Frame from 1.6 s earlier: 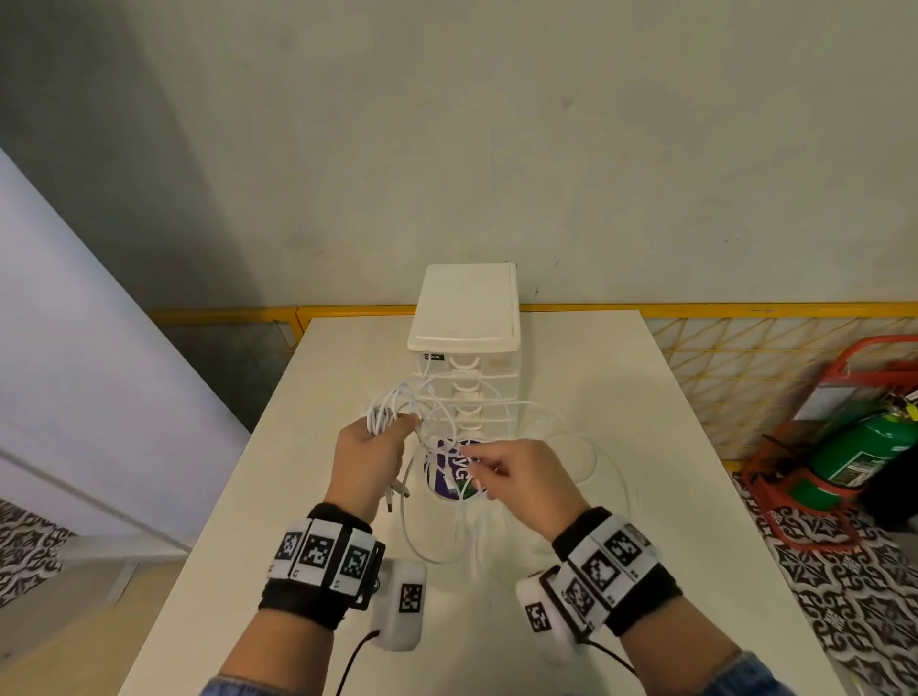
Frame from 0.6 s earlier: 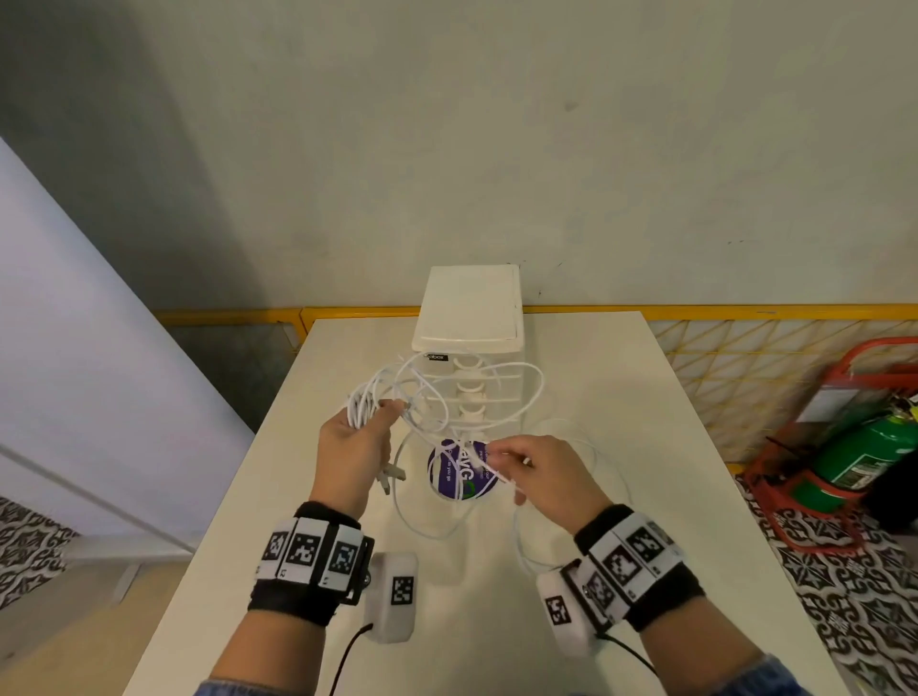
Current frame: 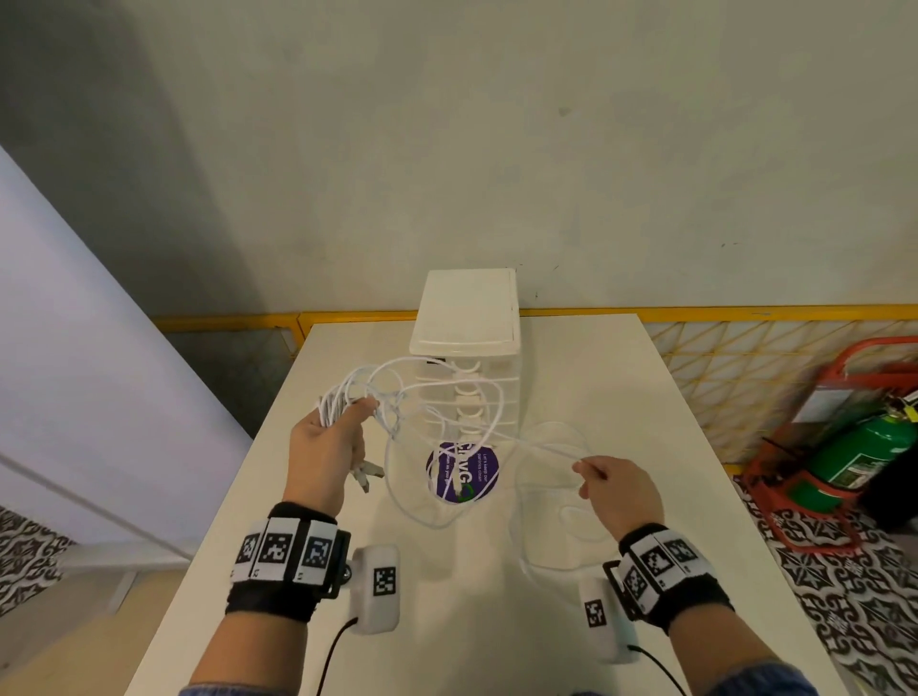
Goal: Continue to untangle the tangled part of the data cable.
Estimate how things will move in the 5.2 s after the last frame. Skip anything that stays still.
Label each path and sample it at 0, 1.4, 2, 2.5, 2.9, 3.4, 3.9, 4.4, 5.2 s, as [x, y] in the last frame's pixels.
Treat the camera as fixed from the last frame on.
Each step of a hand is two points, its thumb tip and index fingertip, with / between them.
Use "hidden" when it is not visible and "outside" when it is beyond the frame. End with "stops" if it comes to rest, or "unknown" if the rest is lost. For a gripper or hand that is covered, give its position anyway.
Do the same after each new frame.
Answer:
tangled white data cable: [413, 416] [454, 434] [431, 459] [430, 447] [429, 461] [449, 460] [454, 446] [423, 456] [388, 440]
left hand: [368, 404]/[352, 433] [437, 423]/[426, 448] [391, 441]/[380, 456] [387, 411]/[377, 448] [406, 409]/[406, 436] [446, 419]/[433, 453] [422, 411]/[413, 454] [393, 407]/[390, 448] [327, 407]/[325, 444]
right hand: [584, 466]/[573, 471] [474, 418]/[489, 461] [477, 448]/[487, 487] [531, 419]/[527, 428] [574, 426]/[567, 401] [462, 472]/[461, 452] [533, 417]/[527, 417] [561, 426]/[538, 397] [621, 405]/[608, 402]

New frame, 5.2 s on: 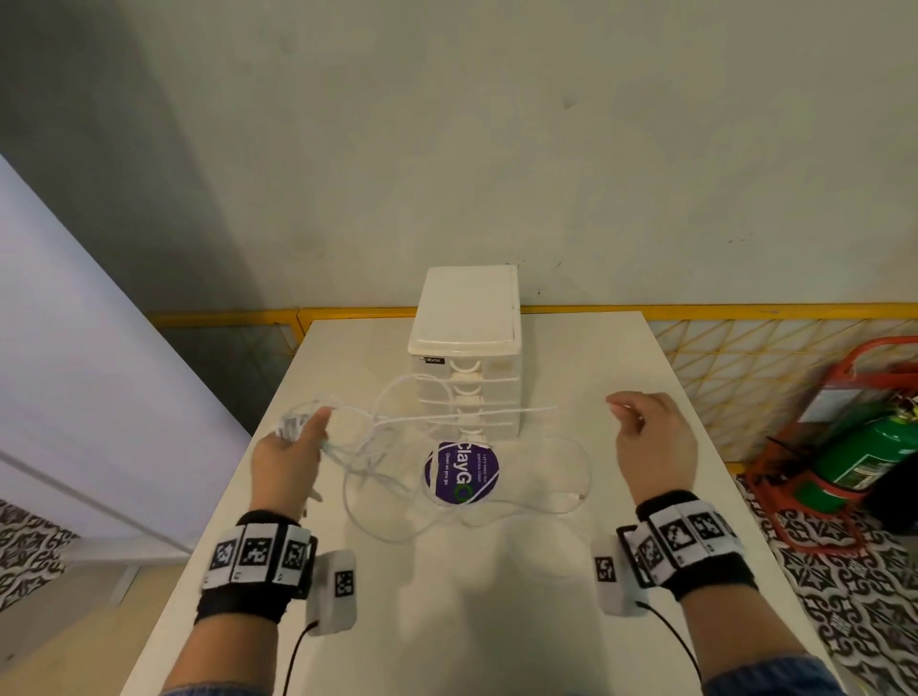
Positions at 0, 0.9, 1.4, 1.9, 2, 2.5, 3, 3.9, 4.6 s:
tangled white data cable: [384, 442] [440, 466] [377, 436] [437, 462] [431, 463] [404, 434] [393, 460] [409, 456] [409, 469]
left hand: [323, 408]/[320, 445] [422, 414]/[404, 452] [355, 373]/[345, 412] [441, 401]/[415, 440] [429, 404]/[406, 442] [353, 390]/[341, 430] [368, 396]/[349, 439] [383, 388]/[366, 430] [367, 392]/[365, 435]
right hand: [624, 407]/[611, 404] [497, 441]/[494, 443] [612, 508]/[612, 498] [466, 445]/[465, 440] [485, 443]/[473, 441] [601, 388]/[585, 386] [578, 446]/[623, 393] [541, 441]/[548, 404] [575, 440]/[576, 434]

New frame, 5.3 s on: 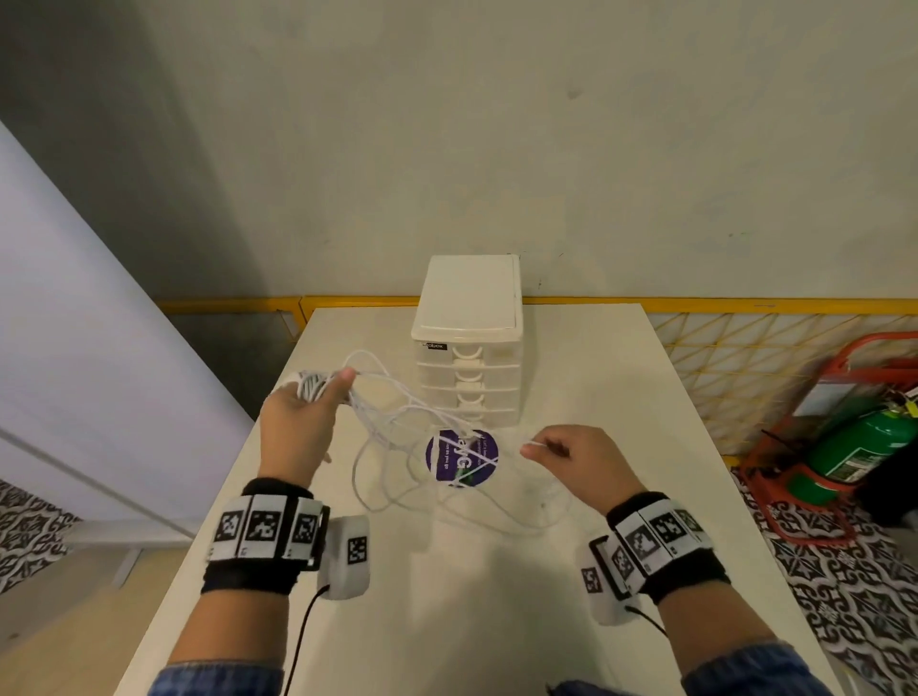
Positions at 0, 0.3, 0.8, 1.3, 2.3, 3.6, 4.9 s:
tangled white data cable: [402, 433] [413, 435] [437, 436] [451, 438] [458, 421] [445, 418] [450, 422]
left hand: [350, 366]/[343, 402] [366, 366]/[358, 401] [384, 378]/[384, 414] [437, 382]/[444, 427] [420, 368]/[430, 402] [420, 396]/[389, 423] [384, 388]/[351, 412]
right hand: [519, 444]/[545, 466] [533, 432]/[546, 459] [552, 424]/[548, 388] [460, 436]/[451, 427] [501, 428]/[490, 392] [522, 409]/[517, 416] [589, 415]/[604, 430]

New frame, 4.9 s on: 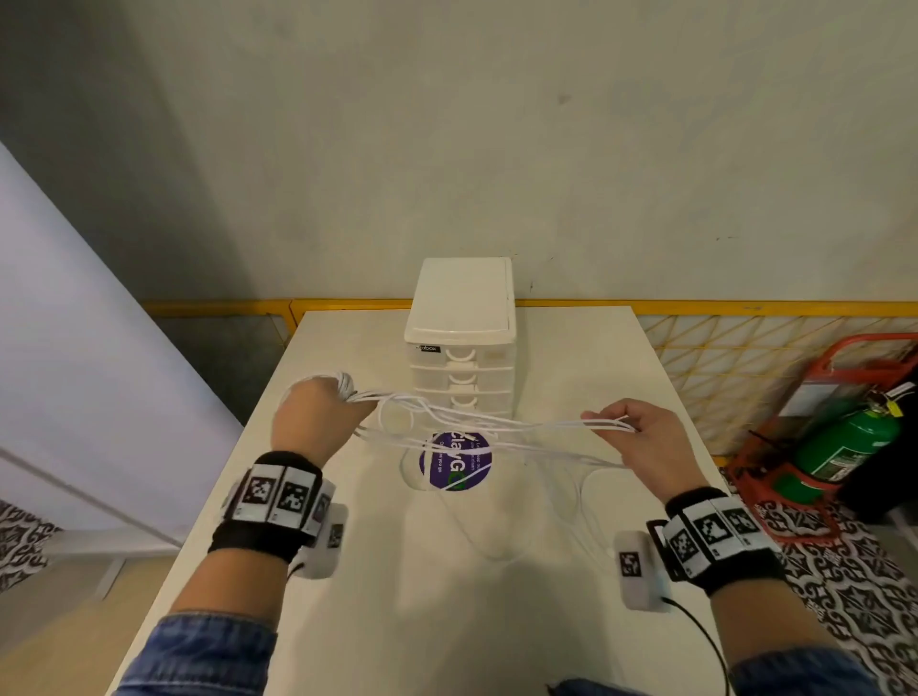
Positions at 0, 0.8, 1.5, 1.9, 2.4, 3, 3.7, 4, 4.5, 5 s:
tangled white data cable: [445, 425] [454, 515] [444, 538] [427, 518] [474, 511] [446, 494] [454, 444] [456, 446] [440, 452] [438, 468]
left hand: [378, 391]/[344, 415] [385, 483]/[356, 482] [388, 519]/[357, 536] [336, 513]/[318, 523] [436, 505]/[415, 529] [382, 483]/[367, 511] [427, 432]/[422, 453] [452, 445]/[422, 470] [364, 408]/[359, 448] [374, 425]/[355, 462]
right hand: [583, 416]/[597, 431] [564, 540]/[557, 508] [540, 554]/[562, 550] [613, 511]/[607, 508] [608, 555]/[605, 559] [642, 505]/[646, 506] [456, 510]/[469, 520] [501, 455]/[499, 464] [635, 467]/[636, 484] [583, 510]/[595, 539]

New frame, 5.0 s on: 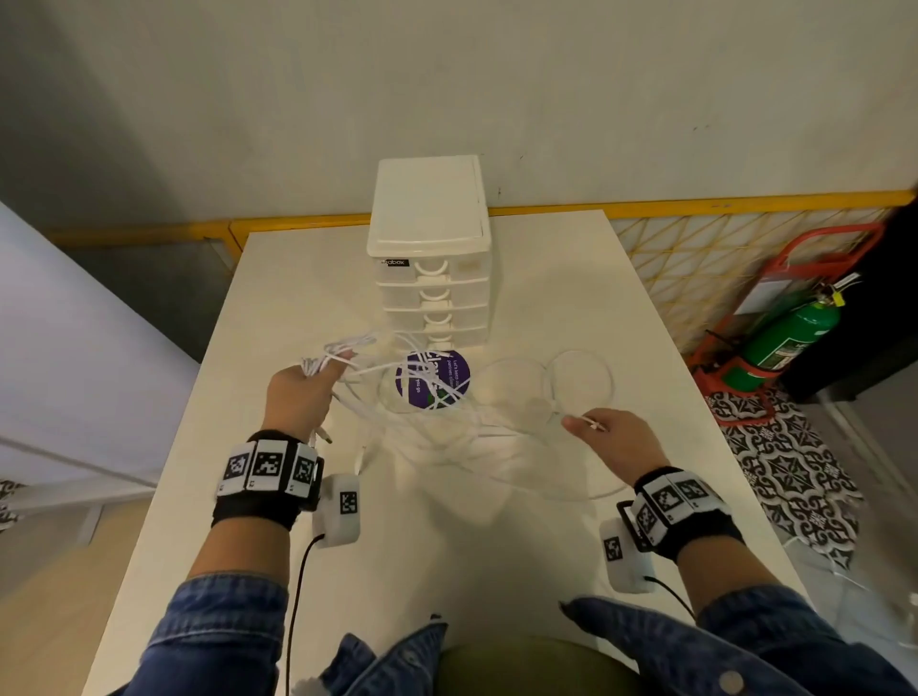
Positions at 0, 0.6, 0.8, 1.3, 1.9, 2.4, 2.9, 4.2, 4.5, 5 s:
tangled white data cable: [419, 387] [415, 411] [401, 409] [455, 411] [416, 398] [422, 397] [353, 391] [352, 401] [393, 367] [401, 318]
left hand: [345, 349]/[329, 389] [369, 398]/[337, 424] [373, 401]/[337, 420] [474, 444]/[446, 450] [349, 385]/[342, 406] [370, 394]/[369, 414] [282, 391]/[283, 414] [305, 415]/[309, 441] [381, 343]/[351, 371] [326, 312]/[328, 340]
right hand: [565, 415]/[577, 441] [511, 423]/[507, 448] [447, 472]/[469, 465] [462, 473]/[455, 467] [635, 435]/[619, 445] [505, 451]/[515, 432] [641, 429]/[633, 414] [626, 323]/[613, 314] [455, 394]/[483, 341] [540, 321]/[540, 298]

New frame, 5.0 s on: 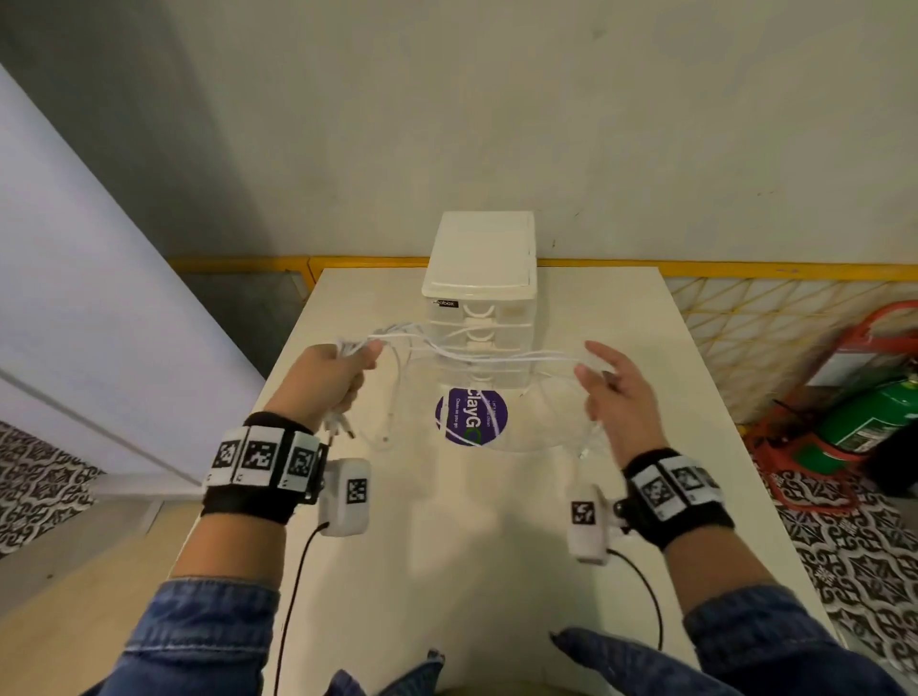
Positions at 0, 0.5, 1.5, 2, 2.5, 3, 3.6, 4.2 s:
tangled white data cable: [445, 353] [472, 400] [494, 372] [487, 405] [493, 400] [502, 409] [496, 421] [503, 424]
left hand: [379, 342]/[378, 367] [469, 370]/[445, 395] [445, 338]/[399, 368] [478, 339]/[432, 367] [430, 351]/[398, 382] [394, 356]/[362, 390] [465, 384]/[415, 393] [466, 426]/[444, 430]
right hand: [577, 369]/[579, 347] [488, 387]/[490, 344] [598, 340]/[589, 343] [512, 392]/[488, 382] [537, 372]/[528, 367] [615, 351]/[603, 362] [583, 371]/[573, 372] [587, 363]/[572, 348]

